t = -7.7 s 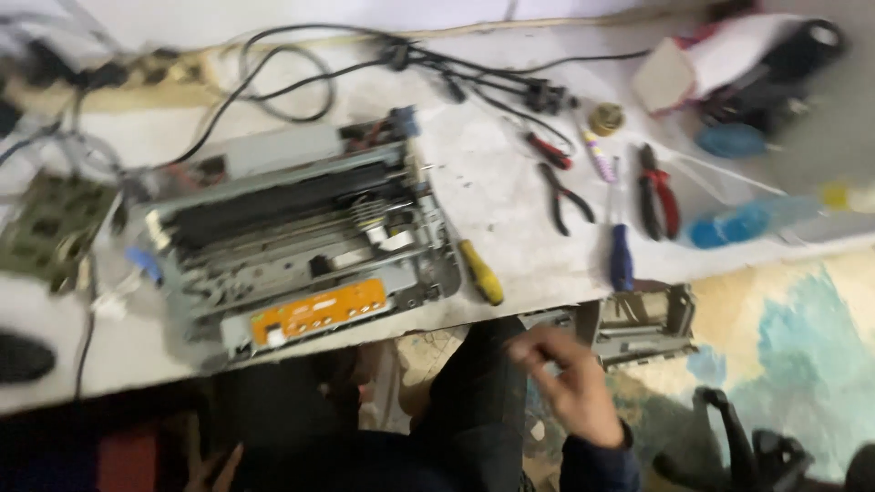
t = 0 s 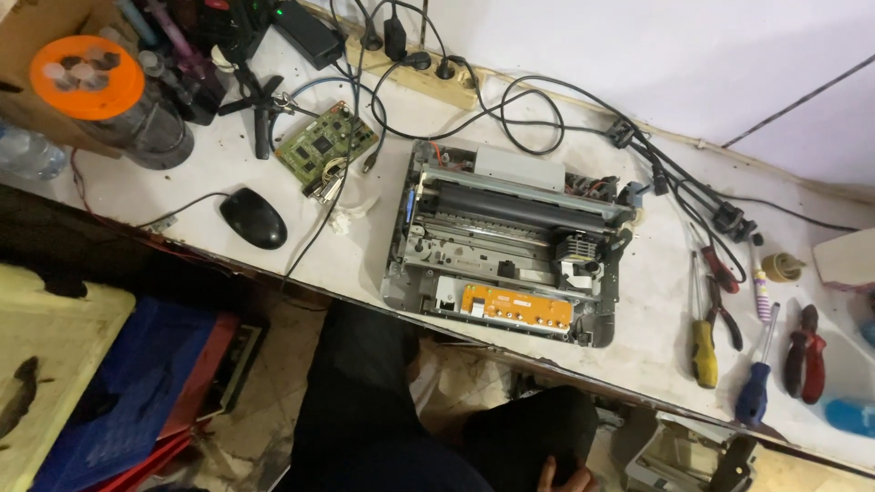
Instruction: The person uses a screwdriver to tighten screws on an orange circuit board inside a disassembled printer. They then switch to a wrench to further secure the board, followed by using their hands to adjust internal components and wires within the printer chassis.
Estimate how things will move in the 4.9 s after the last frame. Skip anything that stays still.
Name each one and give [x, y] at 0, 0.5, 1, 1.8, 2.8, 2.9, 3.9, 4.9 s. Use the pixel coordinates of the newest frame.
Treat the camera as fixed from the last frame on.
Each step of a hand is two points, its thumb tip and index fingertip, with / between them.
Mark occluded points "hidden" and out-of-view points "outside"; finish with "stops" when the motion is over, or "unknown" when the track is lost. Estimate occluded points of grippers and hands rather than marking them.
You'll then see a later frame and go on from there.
print head carriage: [580, 256] [580, 256] [580, 256] [580, 256] [543, 242] [505, 230] [493, 227] [459, 225]

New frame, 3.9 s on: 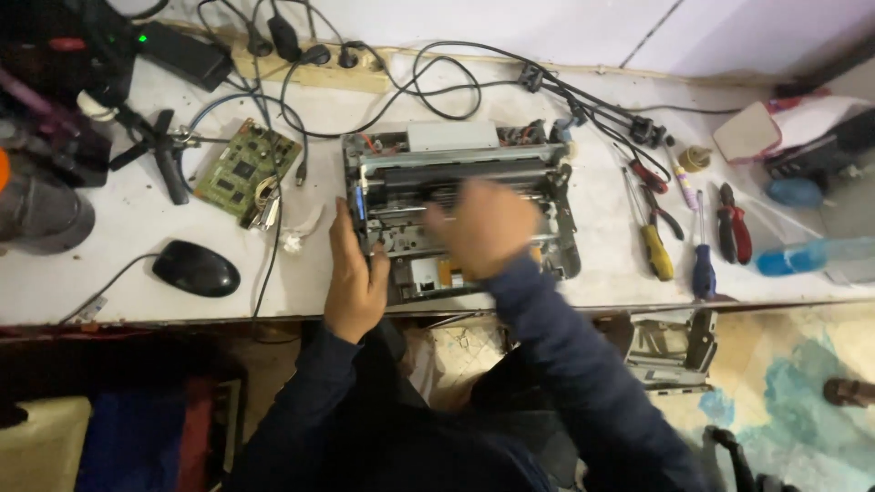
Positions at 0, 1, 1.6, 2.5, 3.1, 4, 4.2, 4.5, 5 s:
print head carriage: [444, 202] [411, 210] [520, 192] [430, 209] [435, 205] [503, 196] [523, 196] [448, 204] [422, 212]
right hand: [427, 219]/[468, 222] [396, 216]/[439, 218] [490, 211]/[530, 211] [405, 215]/[463, 204] [402, 212]/[461, 216] [476, 210]/[523, 211] [507, 206]/[547, 209] [428, 213]/[469, 224] [624, 218]/[625, 246]

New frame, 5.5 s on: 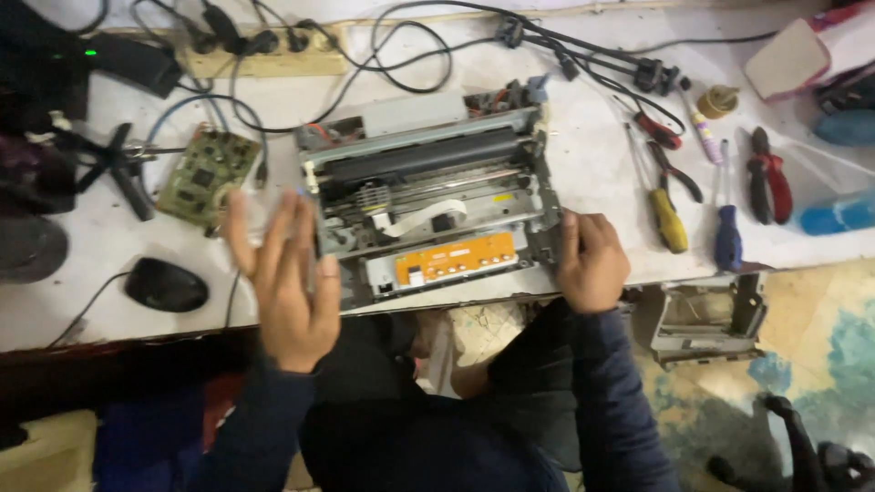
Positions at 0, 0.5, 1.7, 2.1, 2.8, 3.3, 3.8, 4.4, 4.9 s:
disassembled printer: [432, 197] [434, 195] [436, 194] [438, 187] [422, 214] [423, 233] [427, 233] [446, 245] [450, 240]
print head carriage: [375, 202] [392, 201] [425, 207] stops
black power cable with plug: [567, 66] [567, 66] [567, 66] [567, 66] [567, 66] [567, 66] [578, 48] [557, 85] [539, 116]
left hand: [331, 263]/[313, 204] [407, 230]/[379, 165] [287, 334]/[283, 343] [308, 301]/[281, 269] [312, 290]/[303, 255] [298, 291]/[302, 266] [306, 284]/[307, 260] [326, 307]/[323, 285] [329, 309]/[324, 286]
right hand: [570, 218]/[565, 224] [576, 220]/[566, 214] [573, 219]/[567, 216] [571, 218]/[568, 217] [567, 239]/[563, 251] [568, 277]/[562, 287] [560, 46]/[575, 50] [531, 71]/[530, 77] [510, 95]/[513, 101]

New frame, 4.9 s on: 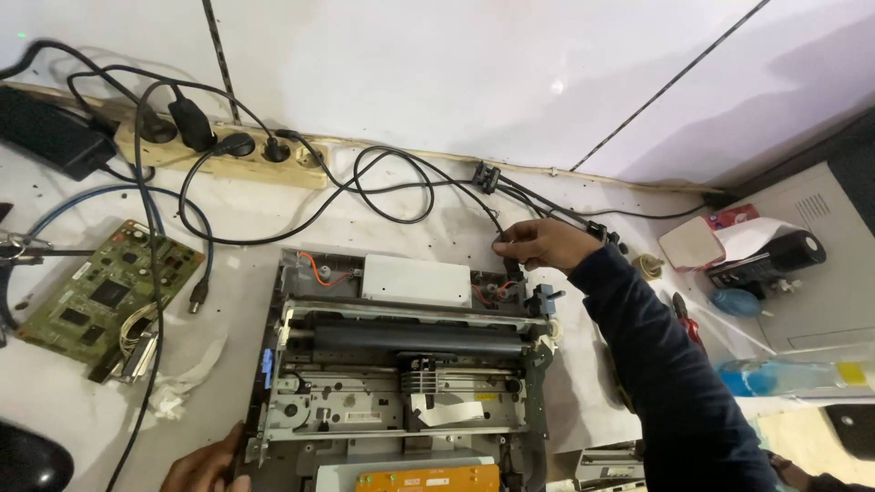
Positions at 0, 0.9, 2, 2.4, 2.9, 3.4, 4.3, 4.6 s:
black power cable with plug: [511, 262] [529, 256] [517, 249] [513, 262] [520, 263] [517, 262] [516, 252] [521, 255]
left hand: [247, 468]/[242, 430] outside/[240, 427] outside/[236, 416] outside/[239, 420] outside/[240, 417] outside/[240, 420] outside/[244, 419] [262, 479]/[244, 419]
right hand: [497, 248]/[495, 251] [519, 244]/[519, 246] [518, 235]/[510, 227] [507, 246]/[496, 238] [500, 241]/[520, 247] [509, 239]/[510, 245] [508, 233]/[516, 242] [515, 235]/[501, 238]

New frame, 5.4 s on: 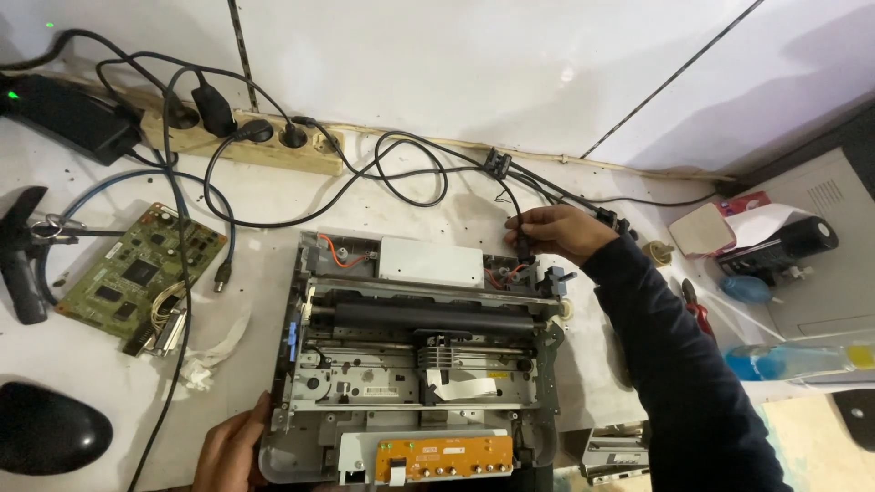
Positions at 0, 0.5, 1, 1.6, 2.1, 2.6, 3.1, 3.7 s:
left hand: [330, 480]/[265, 395] [325, 469]/[266, 395] [284, 443]/[267, 386] [238, 411]/[241, 415] [470, 314]/[463, 251] [526, 289]/[473, 238] [532, 308]/[485, 220] [523, 311]/[476, 208]

